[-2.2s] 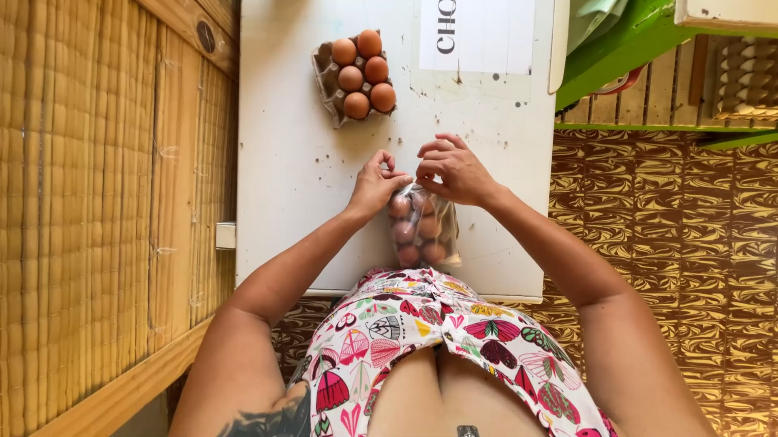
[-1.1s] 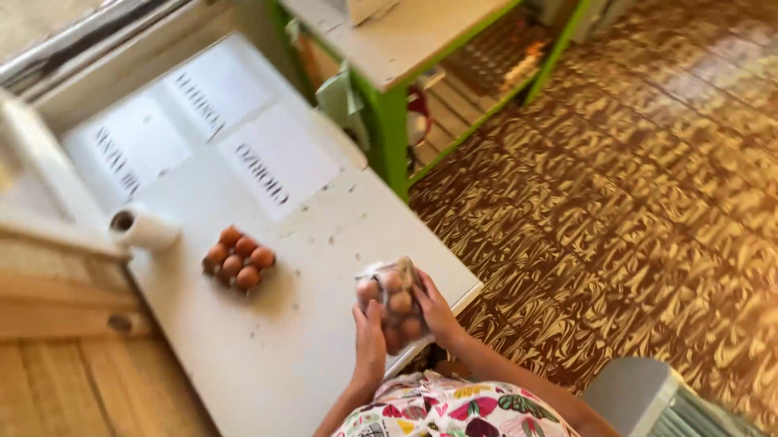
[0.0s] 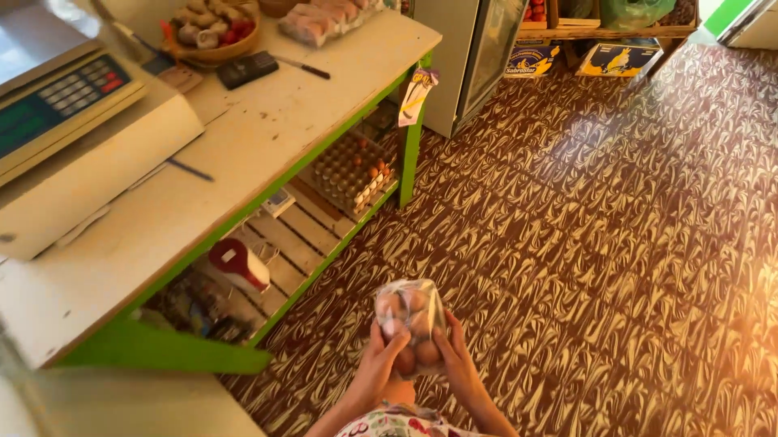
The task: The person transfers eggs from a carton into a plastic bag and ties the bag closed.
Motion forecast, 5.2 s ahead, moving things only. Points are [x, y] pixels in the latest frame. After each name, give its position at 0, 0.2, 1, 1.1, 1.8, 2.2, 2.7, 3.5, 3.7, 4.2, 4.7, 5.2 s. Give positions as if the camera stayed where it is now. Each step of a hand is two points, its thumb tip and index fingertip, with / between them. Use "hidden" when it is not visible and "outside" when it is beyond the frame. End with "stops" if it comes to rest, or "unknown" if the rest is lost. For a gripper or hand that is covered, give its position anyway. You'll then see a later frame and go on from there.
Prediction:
plastic-wrapped pack of eggs: [410, 325] [438, 217] [387, 36] [385, 37] outside outside outside outside outside hidden hidden hidden
left hand: [408, 333]/[398, 310] [437, 207]/[431, 197] [390, 24]/[370, 32] [388, 27]/[368, 36] outside outside outside [295, 4]/[289, 11] [307, 115]/[301, 124] [332, 336]/[325, 338] outside outside
right hand: [438, 326]/[439, 310] [463, 212]/[465, 204] [403, 22]/[402, 17] [403, 20]/[401, 17] outside outside outside outside [378, 29]/[375, 36] [355, 268]/[353, 278] outside outside

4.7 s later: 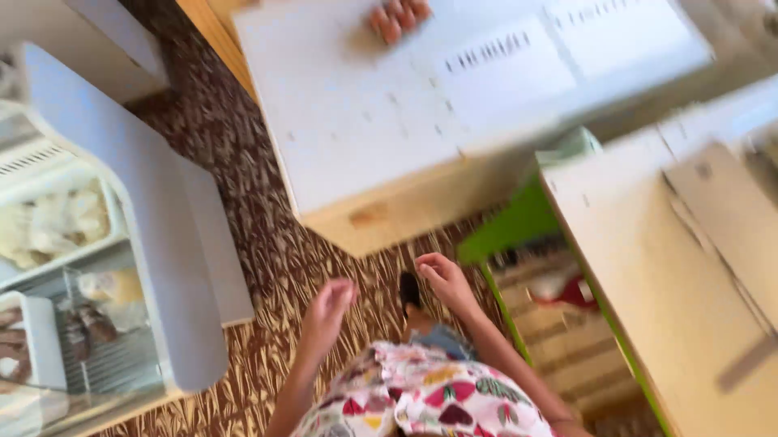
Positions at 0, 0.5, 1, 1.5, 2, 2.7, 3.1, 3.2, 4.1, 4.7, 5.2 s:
cardboard carton with six eggs: [397, 17] [397, 17] [396, 8] [375, 48] [371, 56] stops
clear plastic bag: hidden hidden hidden hidden hidden hidden outside outside outside outside [280, 14]
left hand: [349, 292]/[352, 286] [223, 216]/[233, 218] [159, 57]/[176, 65] outside outside outside outside outside outside outside outside
right hand: [422, 269]/[416, 263] [396, 41]/[407, 40] [380, 32]/[401, 30] [356, 78]/[380, 76] [349, 97]/[373, 100] outside outside outside outside/[380, 2] outside/[326, 0] [259, 28]/[268, 29]

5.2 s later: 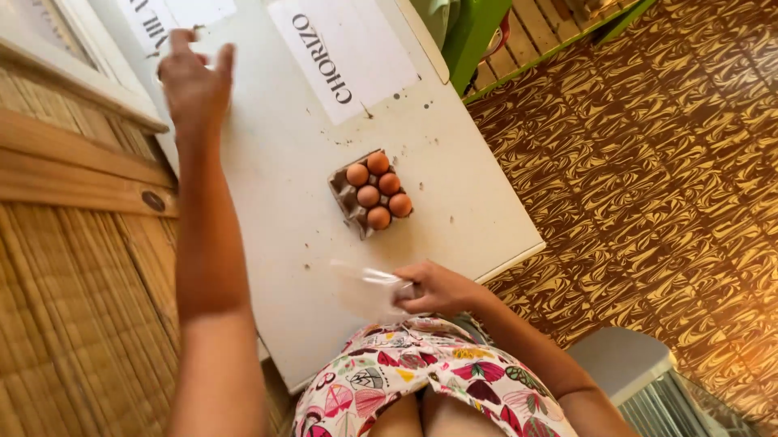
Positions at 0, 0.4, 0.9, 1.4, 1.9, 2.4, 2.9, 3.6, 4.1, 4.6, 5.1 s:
cardboard carton with six eggs: [371, 194] [371, 194] [371, 194] [371, 194] [371, 194] [371, 194] [371, 194] [371, 194] [372, 191] [384, 185] [428, 168]
clear plastic bag: [371, 291] [431, 267] [442, 229] [445, 211] [485, 185] [475, 177] [462, 196] [289, 239] [314, 248] [343, 255] [379, 237]
white roll of plastic bags: [193, 85] [213, 92] stops
left hand: [231, 50]/[194, 38] [412, 289]/[403, 274] [408, 250]/[386, 241] [398, 224]/[376, 225] [463, 198]/[455, 202] [412, 162]/[423, 149] [462, 219]/[480, 217] [342, 228]/[331, 195] [339, 192]/[337, 193] [347, 197]/[346, 198] [384, 207]/[366, 181]
right hand: [401, 312]/[398, 301] [459, 269]/[455, 262] [511, 206]/[516, 196] [497, 222]/[510, 199] [514, 186]/[519, 180] [551, 259]/[519, 257] [442, 227]/[447, 228] [409, 172]/[410, 150] [393, 161]/[387, 160] [404, 151]/[389, 151] [453, 125]/[435, 143]

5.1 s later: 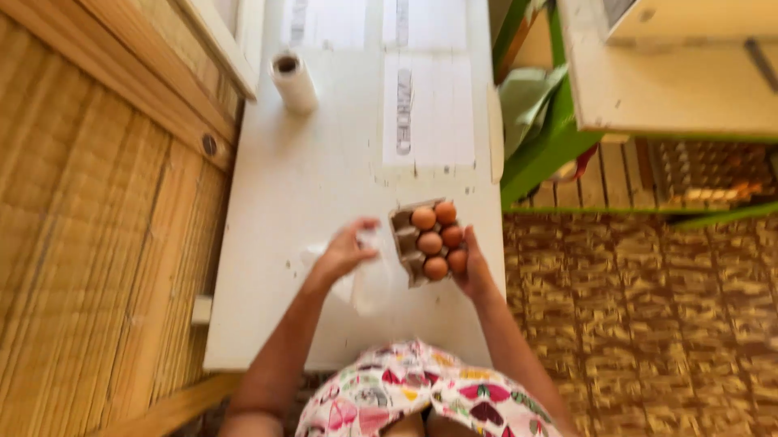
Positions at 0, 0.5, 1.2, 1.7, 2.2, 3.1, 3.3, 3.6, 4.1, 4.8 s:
cardboard carton with six eggs: [429, 242] [431, 271] [402, 291] [416, 284] [412, 278] [411, 279] [413, 287] [403, 274] [395, 292] [384, 318]
clear plastic bag: [359, 277] [340, 249] [395, 205] [398, 203] [393, 215] [385, 216] [389, 213] [383, 223] [378, 244] [377, 258]
left hand: [378, 254]/[377, 224] [392, 227]/[390, 219] [421, 257]/[425, 253] [387, 253]/[402, 254] [366, 259]/[364, 257] [407, 255]/[403, 255] [428, 268]/[424, 265] [369, 263]/[360, 249] [367, 296]/[358, 271] [343, 296]/[344, 292]
right hand: [471, 219]/[448, 225] [469, 255]/[449, 243] [433, 265]/[427, 248] [456, 262]/[438, 245] [455, 264]/[441, 243] [435, 264]/[430, 246] [431, 263]/[431, 246] [429, 264]/[426, 247] [424, 281]/[424, 260] [414, 296]/[413, 291]

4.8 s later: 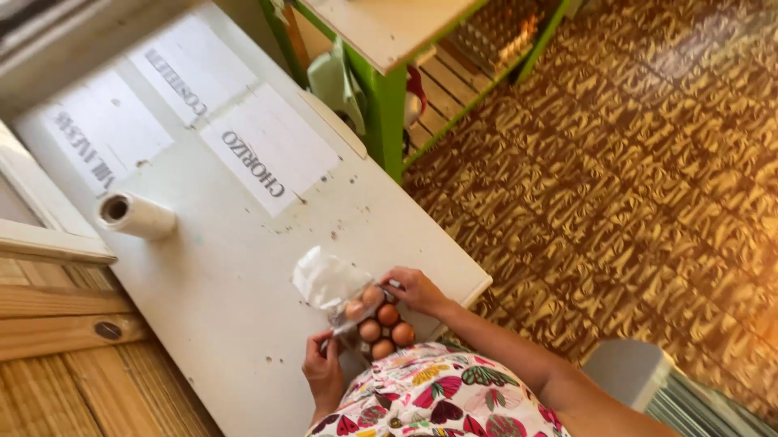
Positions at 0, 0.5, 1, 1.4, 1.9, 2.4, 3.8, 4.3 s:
clear plastic bag: [333, 286] [336, 279] [330, 274] [332, 282] [335, 287] [327, 294] [339, 293] [347, 303]
left hand: [334, 338]/[332, 334] [345, 343]/[343, 340] [359, 322]/[356, 320] [324, 335]/[321, 326] [331, 320]/[341, 312] [337, 313]/[344, 306] [333, 287]/[342, 286] [338, 295]/[348, 296]
right hand: [383, 287]/[379, 284] [393, 287]/[389, 286] [385, 291]/[381, 280] [390, 279]/[385, 275] [382, 278]/[376, 278] [371, 281]/[370, 286] [364, 280]/[367, 283] [385, 301]/[388, 300]

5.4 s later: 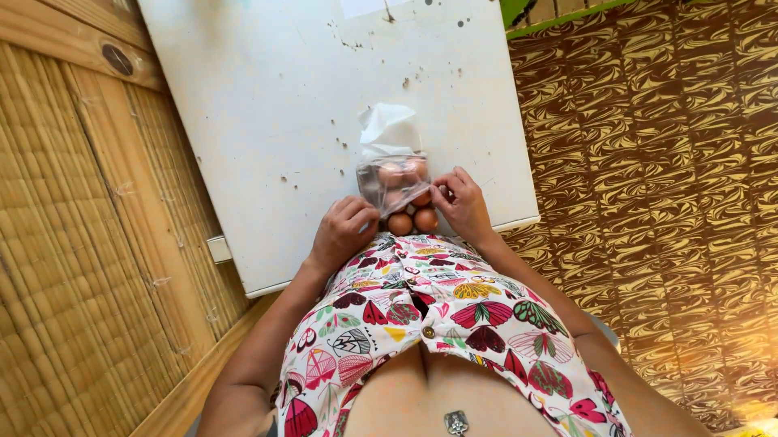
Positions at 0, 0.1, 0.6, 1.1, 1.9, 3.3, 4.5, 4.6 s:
clear plastic bag: [391, 158] [391, 157] [398, 148] [405, 137] [377, 134] [398, 163] stops
left hand: [376, 216]/[378, 218] [374, 218]/[376, 219] [382, 201]/[380, 203] [399, 170]/[408, 171] [415, 176]/[403, 174] [366, 221]/[367, 222] [358, 190]/[364, 190] [356, 187]/[359, 191]
right hand: [431, 186]/[434, 185] [431, 194]/[434, 192] [436, 175]/[439, 172] [439, 189]/[438, 175] [420, 159]/[414, 158] [434, 214]/[433, 208] [448, 184]/[440, 191] [448, 179]/[437, 189]

